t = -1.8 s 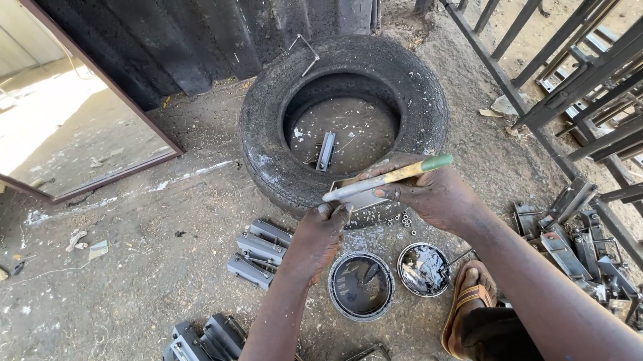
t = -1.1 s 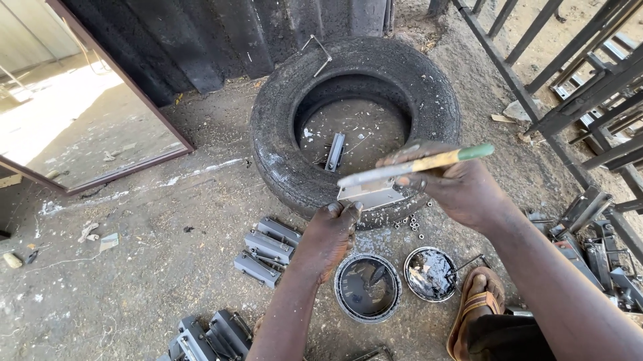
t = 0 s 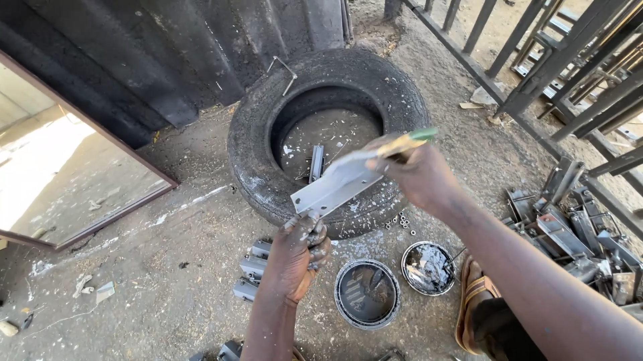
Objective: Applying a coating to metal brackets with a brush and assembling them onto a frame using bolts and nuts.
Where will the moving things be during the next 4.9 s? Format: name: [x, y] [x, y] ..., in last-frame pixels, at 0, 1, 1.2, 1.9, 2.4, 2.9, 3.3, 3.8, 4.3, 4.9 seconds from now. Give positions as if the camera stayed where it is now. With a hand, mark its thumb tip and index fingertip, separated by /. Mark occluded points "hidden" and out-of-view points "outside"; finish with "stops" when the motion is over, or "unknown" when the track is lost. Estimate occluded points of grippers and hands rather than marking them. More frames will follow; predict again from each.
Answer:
paintbrush with green-tipped handle: [382, 151] [411, 129] [408, 132] [394, 154] [384, 163] [372, 177] [393, 164] [405, 138] [445, 109] [421, 133]
grey metal angle bracket: [335, 188] [334, 184] [332, 185] [340, 191] [350, 198] [354, 206] [352, 201] [354, 197] [351, 188] [346, 184]
left hand: [320, 216]/[316, 227] [314, 216]/[309, 233] [309, 217]/[313, 223] [320, 210]/[315, 237] [330, 214]/[328, 234] [345, 213]/[342, 232] [338, 213]/[336, 230] [335, 225]/[343, 228] [331, 215]/[339, 230] [323, 211]/[330, 230]
right hand: [374, 165]/[365, 157] [399, 145]/[401, 135] [394, 148]/[393, 136] [384, 171]/[375, 161] [383, 186]/[373, 180] [354, 196]/[350, 182] [371, 186]/[363, 177] [399, 146]/[389, 146] [432, 114]/[430, 119] [410, 144]/[410, 149]

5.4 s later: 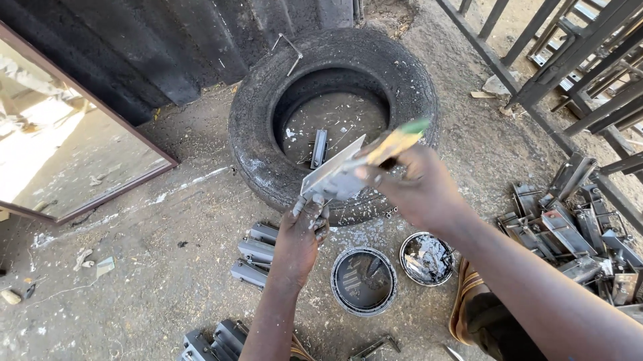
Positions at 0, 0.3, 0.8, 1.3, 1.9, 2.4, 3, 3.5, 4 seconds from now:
paintbrush with green-tipped handle: [374, 158] [409, 130] [403, 145] [446, 111] [377, 146] [437, 88] [442, 96] [365, 153] [398, 121]
grey metal angle bracket: [332, 173] [341, 169] [345, 171] [334, 164] [306, 149] [333, 149] [340, 163] [339, 180] [333, 166]
left hand: [317, 195]/[329, 210] [322, 191]/[330, 210] [328, 192]/[339, 213] [307, 197]/[312, 213] [301, 204]/[292, 214] [313, 192]/[309, 215] [320, 192]/[318, 213] [326, 191]/[328, 213] [315, 189]/[315, 210]
right hand: [366, 179]/[356, 174] [406, 139]/[402, 146] [389, 161]/[386, 153] [434, 122]/[427, 126] [364, 161]/[354, 149] [428, 101]/[426, 92] [426, 110]/[424, 99] [356, 168]/[350, 157] [384, 137]/[377, 122]

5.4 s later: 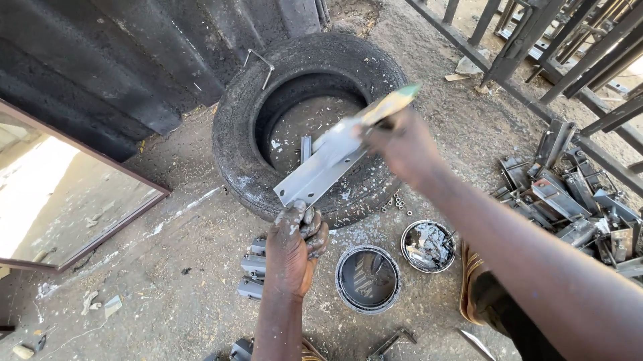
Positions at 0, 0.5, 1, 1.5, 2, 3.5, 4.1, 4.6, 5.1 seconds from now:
paintbrush with green-tipped handle: [366, 119] [432, 192] [429, 242] [421, 238] stops
grey metal angle bracket: [318, 174] [298, 184] [307, 196] [304, 200] [321, 185] [375, 206] [364, 209] [361, 207] [355, 203]
flat metal strap with two bolts: [391, 342] [391, 342] [391, 342] [377, 341] [380, 351] [376, 164] [364, 192] [359, 183] [359, 182]
left hand: [309, 201]/[307, 224] [290, 206]/[297, 220] [299, 220]/[308, 224] [300, 228]/[312, 239] [300, 226]/[301, 237] [329, 226]/[328, 214] [322, 225]/[320, 214] [316, 223]/[314, 213] [326, 223]/[315, 210]
right hand: [365, 141]/[363, 131] [431, 190]/[439, 190] [424, 242]/[428, 246] [379, 322]/[383, 322] [380, 325]/[374, 322] [391, 157]/[382, 172] [370, 183]/[363, 192] [369, 181]/[369, 197] [353, 185]/[359, 196]

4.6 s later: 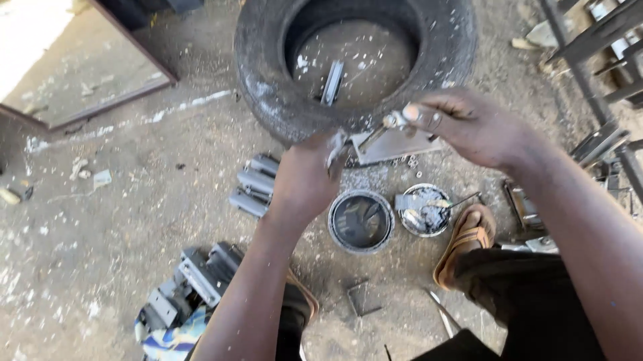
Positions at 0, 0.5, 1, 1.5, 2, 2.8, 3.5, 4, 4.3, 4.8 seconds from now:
grey metal angle bracket: [396, 145] [389, 140] [408, 153] [410, 204] [407, 213] [418, 175] [416, 145] [413, 143] [413, 141] [408, 141]
flat metal strap with two bolts: [400, 119] [376, 132] [463, 101] [405, 157] [426, 248] stops
flat metal strap with two bolts: [467, 199] [467, 199] [467, 199] [468, 198] [468, 197] [523, 93] [478, 78] [458, 100] [444, 112] [437, 121]
left hand: [343, 148]/[342, 138] [351, 152]/[343, 135] [361, 157]/[364, 162] [372, 212]/[380, 220] [360, 208]/[372, 217] [356, 181]/[370, 178] [344, 152]/[356, 143] [350, 161]/[346, 125] [352, 159]/[345, 124] [353, 154]/[346, 124]
right hand: [418, 117]/[410, 136] [404, 115]/[401, 131] [458, 57]/[448, 69] [411, 156]/[407, 163] [427, 198]/[426, 218] [509, 118]/[514, 117] [496, 77]/[486, 115] [472, 107]/[457, 125] [458, 116]/[452, 133] [449, 123]/[462, 141]

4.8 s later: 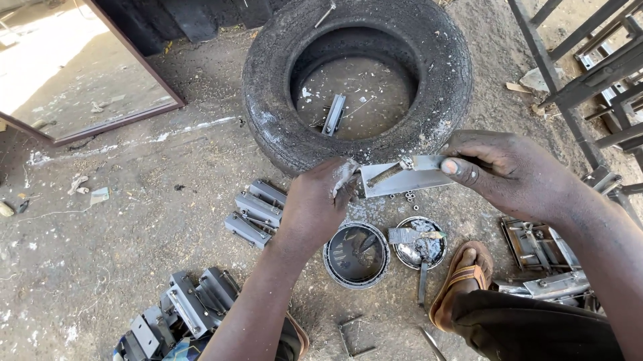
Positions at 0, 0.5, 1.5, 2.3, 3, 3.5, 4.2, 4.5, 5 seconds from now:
flat metal strap with two bolts: [433, 162] [420, 167] [402, 175] [403, 178] [397, 179] [396, 178] [391, 182] [396, 181] [389, 184]
left hand: [352, 188]/[347, 159] [352, 191]/[344, 160] [349, 195]/[350, 165] [356, 189]/[353, 165] [355, 188]/[352, 166] [358, 188]/[357, 173] [357, 187]/[355, 179] [356, 188]/[355, 182] [358, 195]/[356, 168]
right hand: [445, 165]/[458, 182] [444, 167]/[459, 183] [439, 168]/[453, 182] [442, 157]/[445, 176] [441, 157]/[447, 177] [442, 156]/[442, 169] [438, 157]/[444, 176] [440, 157]/[443, 176] [444, 158]/[467, 180]

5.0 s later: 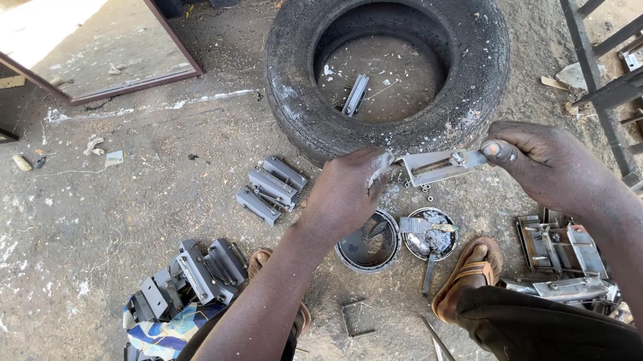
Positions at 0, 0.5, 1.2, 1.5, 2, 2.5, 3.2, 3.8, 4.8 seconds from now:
grey metal angle bracket: [440, 167] [440, 164] [448, 167] [455, 183] [462, 175] [450, 180] [381, 171] [400, 161] [408, 181]
flat metal strap with two bolts: [429, 274] [429, 274] [429, 274] [429, 274] [429, 274] [429, 274] [429, 274] [422, 290] [526, 110]
flat metal strap with two bolts: [477, 157] [515, 139] [513, 140] [509, 153] [513, 130] [542, 127] [481, 198] [459, 181] hidden
left hand: [386, 178]/[386, 150] [381, 173]/[377, 143] [387, 179]/[390, 162] [394, 184]/[386, 153] [393, 167]/[390, 186] [380, 177]/[391, 191] [352, 175]/[357, 170] [347, 166]/[357, 151] [368, 154]/[377, 156]
right hand: [485, 146]/[506, 172] [498, 157]/[496, 170] [512, 147]/[498, 164] [505, 153]/[496, 168] [512, 136]/[507, 159] [518, 137]/[515, 161] [468, 218]/[471, 226] [423, 274]/[431, 277] [508, 111]/[490, 137]

